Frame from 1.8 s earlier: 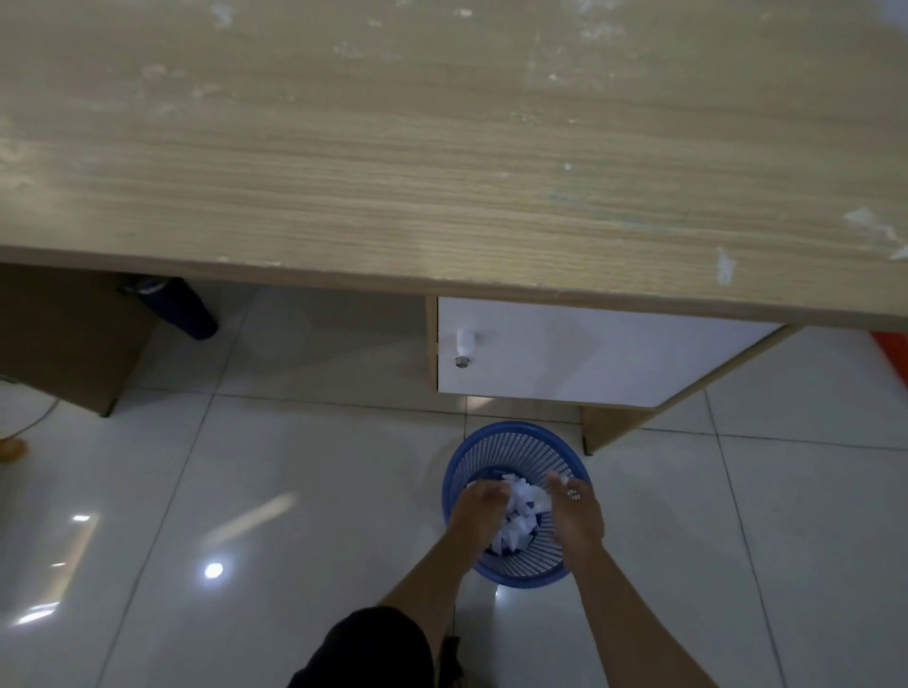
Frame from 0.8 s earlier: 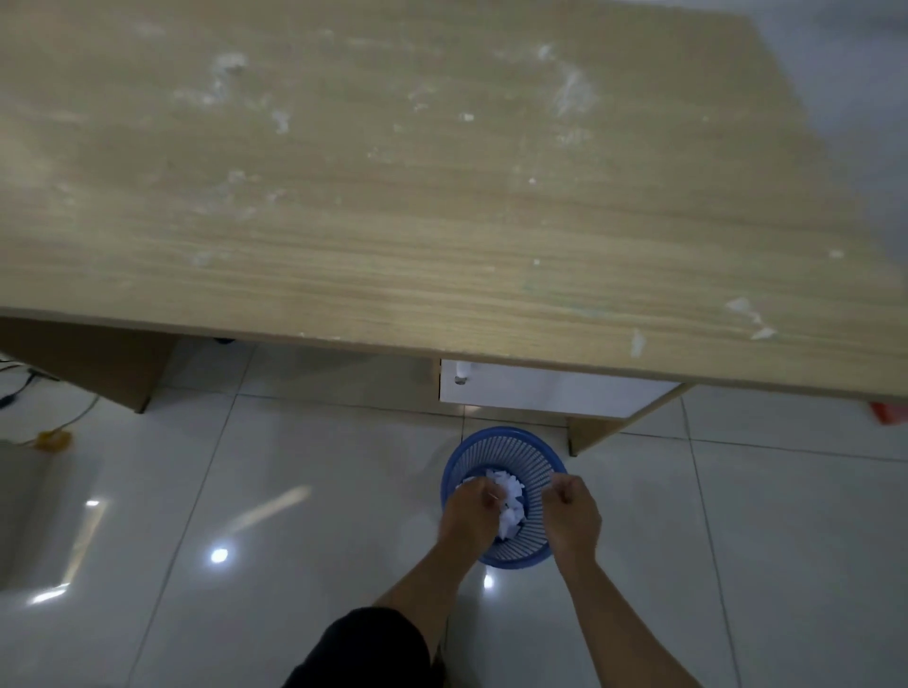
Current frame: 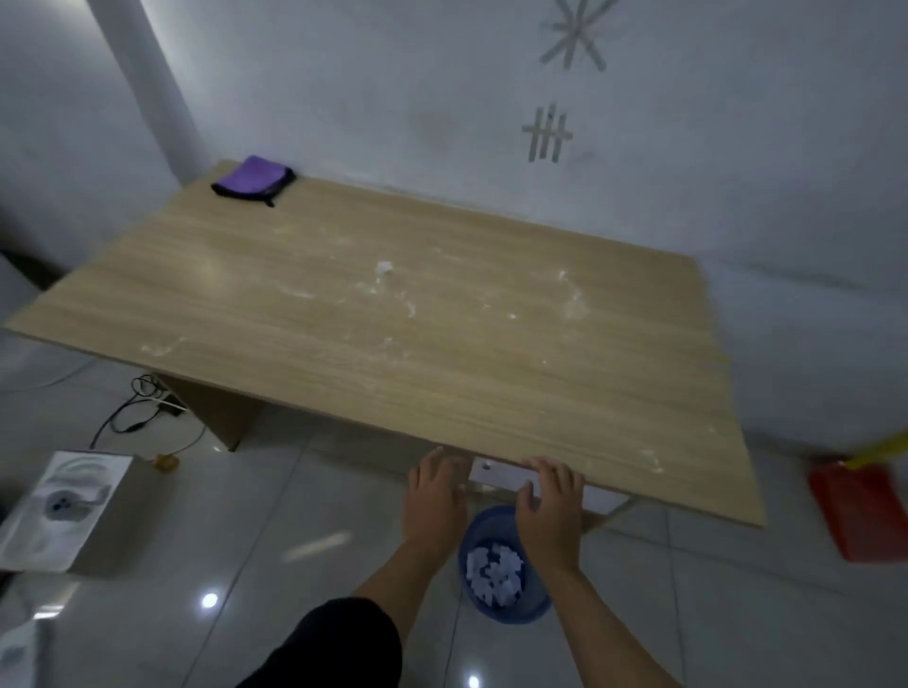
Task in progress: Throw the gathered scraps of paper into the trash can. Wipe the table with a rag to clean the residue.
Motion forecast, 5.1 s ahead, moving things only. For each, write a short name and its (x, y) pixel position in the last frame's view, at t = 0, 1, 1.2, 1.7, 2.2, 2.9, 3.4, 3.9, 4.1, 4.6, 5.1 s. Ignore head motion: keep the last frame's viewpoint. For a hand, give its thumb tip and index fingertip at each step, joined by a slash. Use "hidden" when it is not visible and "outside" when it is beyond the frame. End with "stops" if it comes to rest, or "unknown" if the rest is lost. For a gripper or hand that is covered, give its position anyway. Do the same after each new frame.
purple rag with black trim: (254, 179) (254, 179) (254, 179) (254, 179) (253, 176) (158, 194) (147, 233) (126, 265) (144, 269) (274, 227) (221, 184)
left hand: (455, 484)/(460, 455) (236, 322)/(243, 309) (221, 278)/(225, 265) (226, 224)/(200, 198) (235, 238)/(195, 207) (120, 165)/(177, 198) (118, 198)/(135, 203) (97, 243)/(102, 240) (85, 232)/(101, 234) (148, 213)/(156, 211) (176, 181)/(181, 180)
right hand: (532, 481)/(524, 467) (275, 306)/(285, 287) (260, 259)/(267, 241) (242, 197)/(246, 180) (251, 206)/(248, 195) (164, 169)/(158, 168) (161, 221)/(186, 218) (116, 265)/(123, 226) (93, 281)/(112, 262) (239, 219)/(257, 216) (193, 181)/(196, 167)

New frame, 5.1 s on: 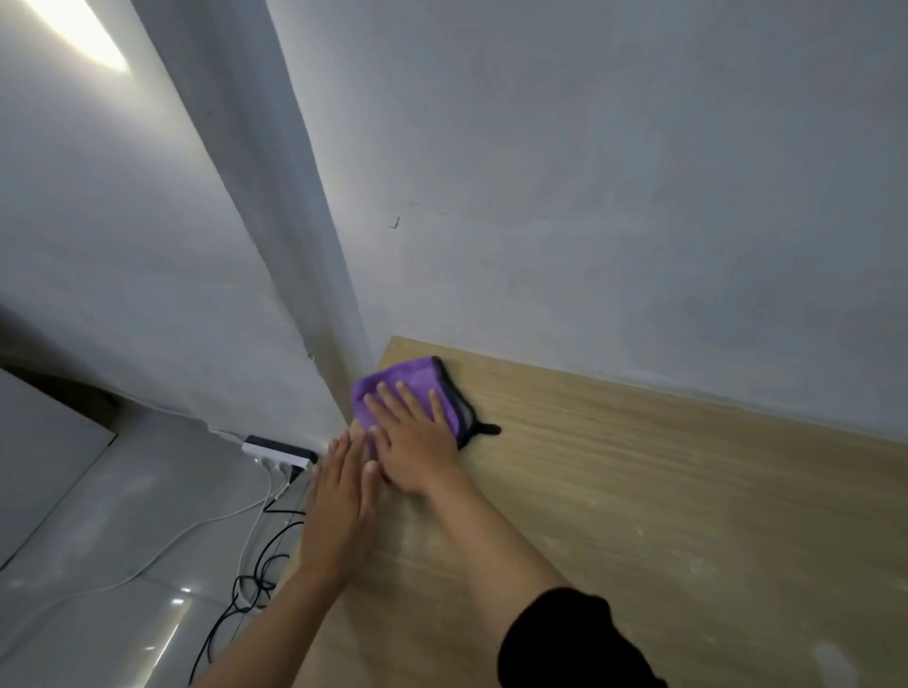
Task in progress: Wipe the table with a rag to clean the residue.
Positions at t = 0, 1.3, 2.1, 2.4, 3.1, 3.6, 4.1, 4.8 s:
purple rag with black trim: (411, 407) (417, 638) outside outside outside outside outside (706, 660)
left hand: (371, 467)/(360, 428) outside/(269, 654) outside outside outside outside outside outside/(745, 674)
right hand: (377, 423)/(373, 386) (353, 649)/(368, 577) outside outside outside outside outside outside

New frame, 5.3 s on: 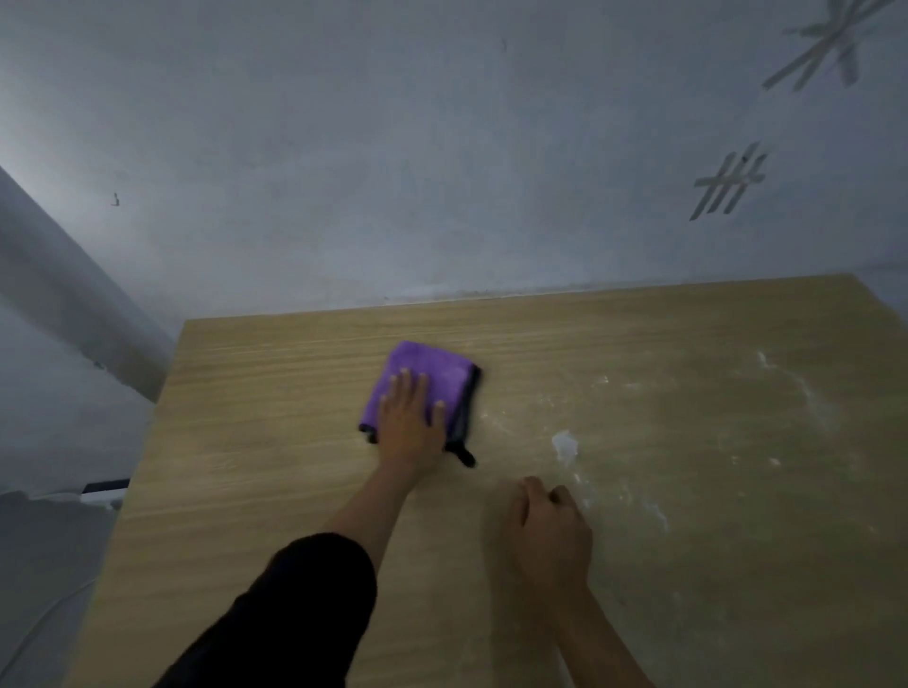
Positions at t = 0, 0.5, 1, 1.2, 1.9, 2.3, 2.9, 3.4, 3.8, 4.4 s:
purple rag with black trim: (423, 399) (331, 366) (477, 334) (396, 337) (635, 386) (444, 397) (554, 463) (629, 536) (551, 655) outside
left hand: (442, 400)/(418, 374) (352, 359)/(314, 347) (490, 333)/(468, 310) (411, 330)/(382, 313) (490, 380)/(476, 370) (377, 455)/(358, 435) (377, 539)/(369, 496) (395, 615)/(386, 548) (396, 666)/(382, 587) outside/(381, 622)
right hand: (523, 505)/(521, 503) (547, 374)/(543, 359) (563, 365)/(548, 358) (593, 358)/(582, 348) (601, 392)/(599, 379) (428, 418)/(422, 411) (530, 459)/(532, 467) (594, 540)/(610, 530) outside/(517, 626) outside

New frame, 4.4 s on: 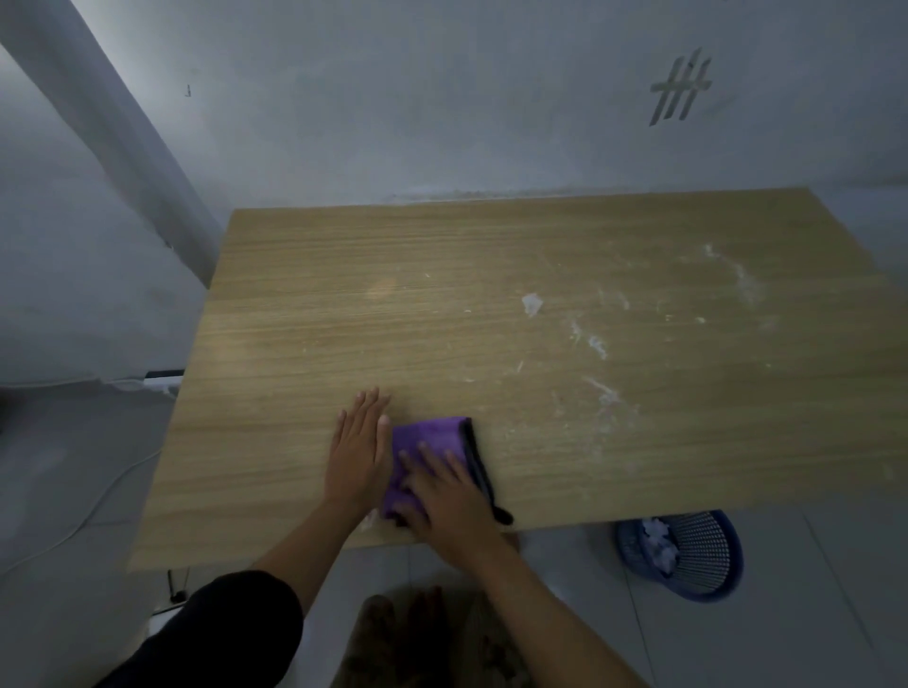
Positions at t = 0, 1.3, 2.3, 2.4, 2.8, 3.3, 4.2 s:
purple rag with black trim: (436, 467) (506, 346) (602, 255) (580, 234) (497, 216) (460, 212) (430, 222)
left hand: (383, 418)/(383, 391) (483, 327)/(461, 315) (454, 251)/(437, 243) (452, 246)/(438, 236) (429, 234)/(417, 225) (441, 205)/(444, 198) (457, 233)/(429, 222)
right hand: (401, 497)/(406, 479) (490, 379)/(480, 369) (572, 248)/(578, 257) (555, 220)/(562, 229) (480, 227)/(481, 230) (460, 222)/(453, 222) (549, 257)/(542, 253)

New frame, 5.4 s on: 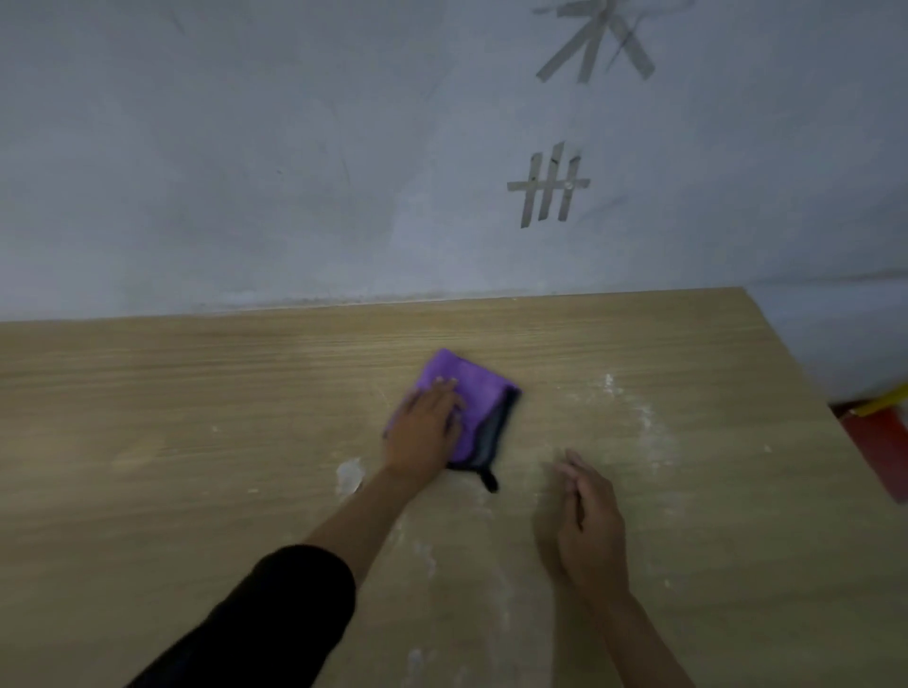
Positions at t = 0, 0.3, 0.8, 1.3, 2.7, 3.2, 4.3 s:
purple rag with black trim: (457, 409) (479, 435) (550, 492) (519, 483) (523, 502) (471, 515) outside
left hand: (455, 414)/(457, 411) (494, 444)/(483, 415) (496, 436)/(489, 423) (538, 488)/(538, 480) (567, 536)/(539, 480) (499, 548)/(480, 500) outside/(431, 668)
right hand: (572, 482)/(553, 464) (605, 515)/(580, 493) (614, 531)/(594, 508) (581, 487)/(580, 482) (595, 508)/(583, 481) (618, 558)/(602, 529) outside/(583, 664)

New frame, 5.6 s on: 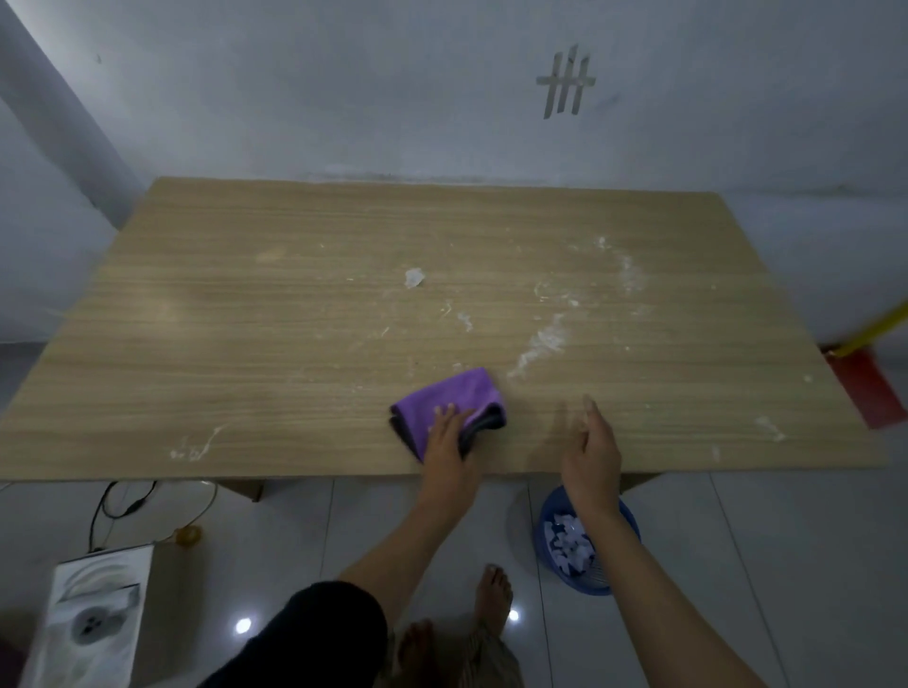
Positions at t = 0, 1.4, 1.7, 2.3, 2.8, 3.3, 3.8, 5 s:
purple rag with black trim: (448, 411) (463, 315) (513, 315) (624, 413) (643, 415) (616, 431) (496, 347) (646, 362)
left hand: (473, 442)/(462, 408) (419, 341)/(405, 320) (459, 347)/(452, 322) (493, 401)/(486, 370) (501, 414)/(491, 379) (489, 412)/(481, 377) (452, 362)/(438, 345) (500, 339)/(485, 317)
right hand: (581, 432)/(590, 396) (426, 328)/(437, 302) (472, 310)/(498, 289) (593, 394)/(619, 379) (618, 434)/(630, 389) (583, 429)/(590, 409) (467, 359)/(465, 340) (615, 342)/(641, 332)

